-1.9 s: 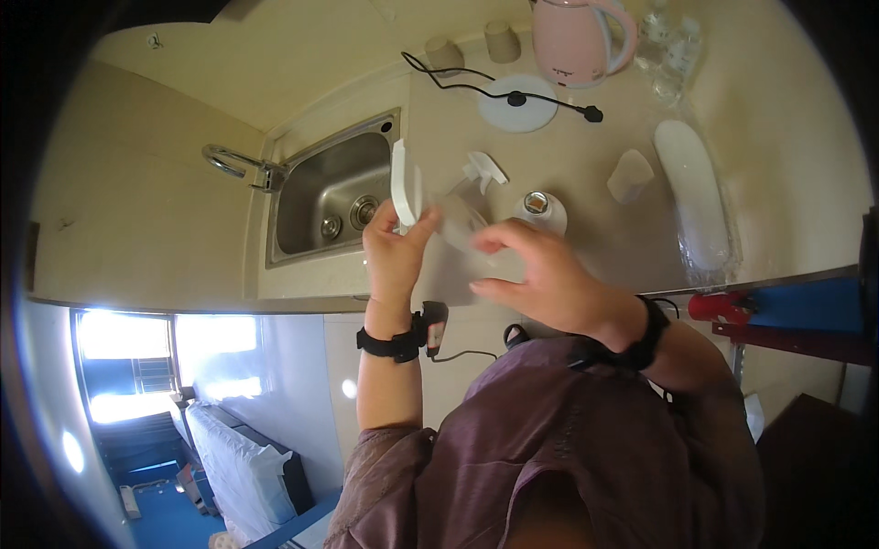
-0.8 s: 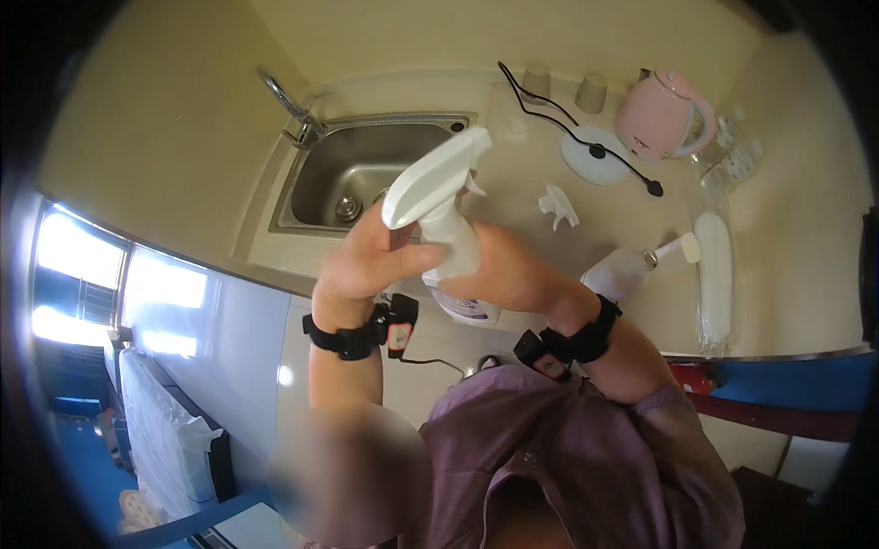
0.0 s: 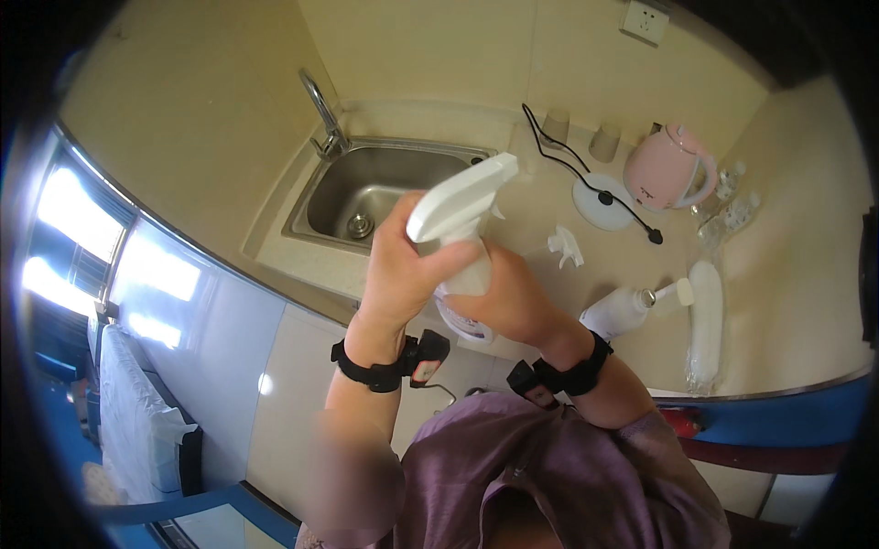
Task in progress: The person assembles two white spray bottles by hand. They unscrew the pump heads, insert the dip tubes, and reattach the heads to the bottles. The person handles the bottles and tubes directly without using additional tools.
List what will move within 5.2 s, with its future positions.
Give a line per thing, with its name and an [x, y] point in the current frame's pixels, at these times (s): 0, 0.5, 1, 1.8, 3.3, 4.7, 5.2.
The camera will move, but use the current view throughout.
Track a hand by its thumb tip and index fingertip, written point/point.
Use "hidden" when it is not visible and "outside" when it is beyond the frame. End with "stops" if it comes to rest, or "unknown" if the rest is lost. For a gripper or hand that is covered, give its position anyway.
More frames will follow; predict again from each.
white spray bottle with purple label: [464, 274] [463, 280] [471, 277] [483, 263] [528, 279] [567, 267] [574, 277]
white spray head with dip tube: [566, 247] [566, 247] [566, 247] [566, 247] hidden [564, 225] [412, 30]
left hand: [469, 250]/[455, 198] [459, 264]/[461, 209] [474, 248]/[468, 202] [519, 230]/[515, 214] [522, 318]/[517, 288] [565, 215]/[561, 209] [465, 61]/[458, 58]
right hand: [449, 295]/[449, 250] [449, 295]/[441, 249] [462, 290]/[452, 249] [475, 277]/[473, 226] [538, 244]/[529, 200] [570, 243]/[597, 199] [608, 277]/[630, 212]

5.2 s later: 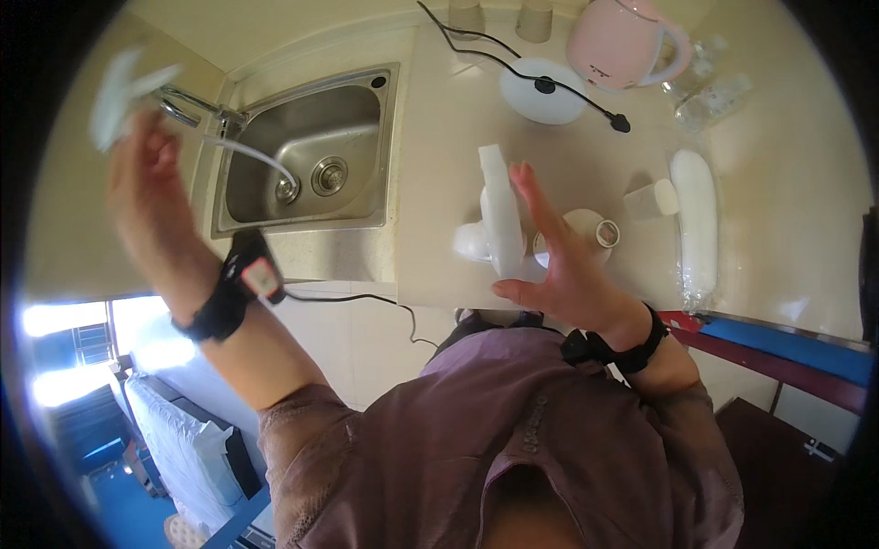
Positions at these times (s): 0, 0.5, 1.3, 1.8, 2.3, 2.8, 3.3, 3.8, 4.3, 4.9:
white cylindrical bottle: [580, 237] [580, 237] [583, 235] [578, 234] [580, 235] [579, 236] [590, 254] [591, 249] [594, 245] [595, 256]
white spray head with dip tube: [124, 96] hidden hidden [732, 240] [723, 247] [732, 269] [705, 285] [704, 290] [664, 282] [614, 276]
right hand: [499, 286]/[522, 168] [680, 352]/[674, 311] [725, 296]/[726, 239] [711, 292]/[714, 237] [702, 296]/[704, 238] [687, 303]/[690, 249] [703, 323]/[703, 281] [692, 329]/[697, 296] [643, 324]/[643, 286] [601, 320]/[597, 281]

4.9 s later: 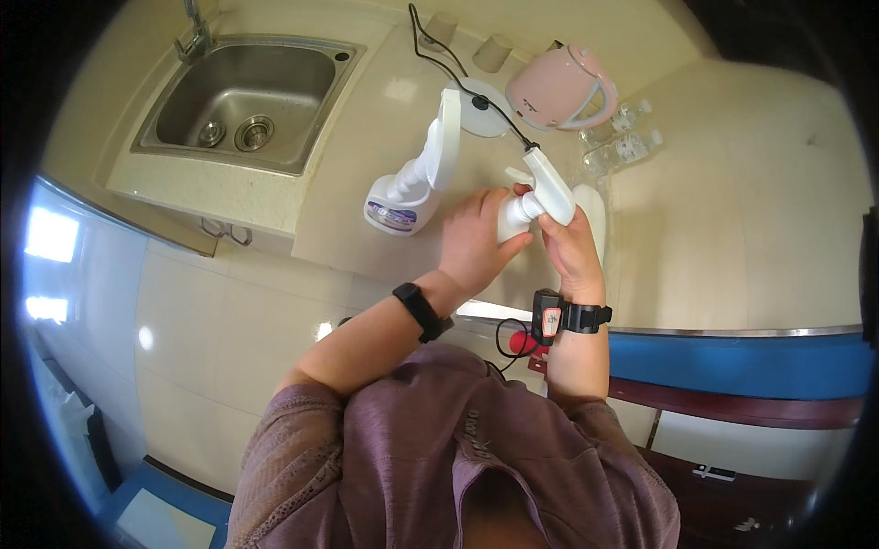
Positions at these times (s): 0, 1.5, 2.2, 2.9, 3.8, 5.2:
white cylindrical bottle: [505, 222] [504, 222] [500, 224] [504, 228] [499, 226] [634, 270]
white spray head with dip tube: [547, 188] [543, 190] [539, 194] [545, 197] [547, 201] [719, 218]
left hand: [525, 238]/[507, 193] [519, 241]/[501, 193] [515, 243]/[497, 195] [520, 244]/[500, 198] [521, 245]/[506, 199] [588, 332]/[585, 255]
right hand: [538, 214]/[532, 189] [515, 216]/[526, 192] [509, 219]/[522, 196] [510, 213]/[528, 202] [518, 218]/[521, 198] [708, 252]/[682, 188]

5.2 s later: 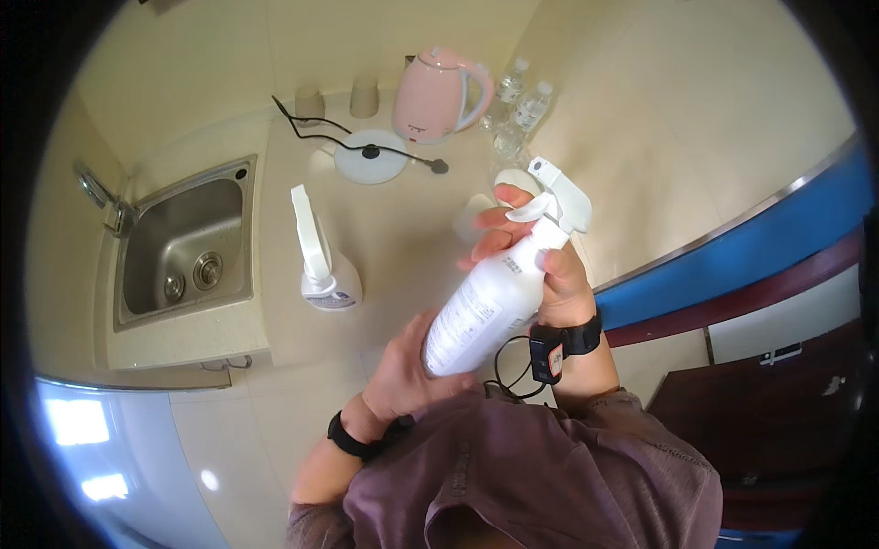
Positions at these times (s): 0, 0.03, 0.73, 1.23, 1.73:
white cylindrical bottle: [483, 310] [482, 313] [370, 383] [378, 462] outside
white spray head with dip tube: [556, 200] [557, 201] [432, 309] [393, 422] outside
left hand: [475, 382]/[448, 306] [474, 386]/[448, 310] [337, 391]/[320, 356] [329, 475]/[321, 468] outside
right hand: [549, 256]/[499, 193] [552, 259]/[496, 189] [408, 345]/[391, 294] [387, 456]/[374, 419] outside

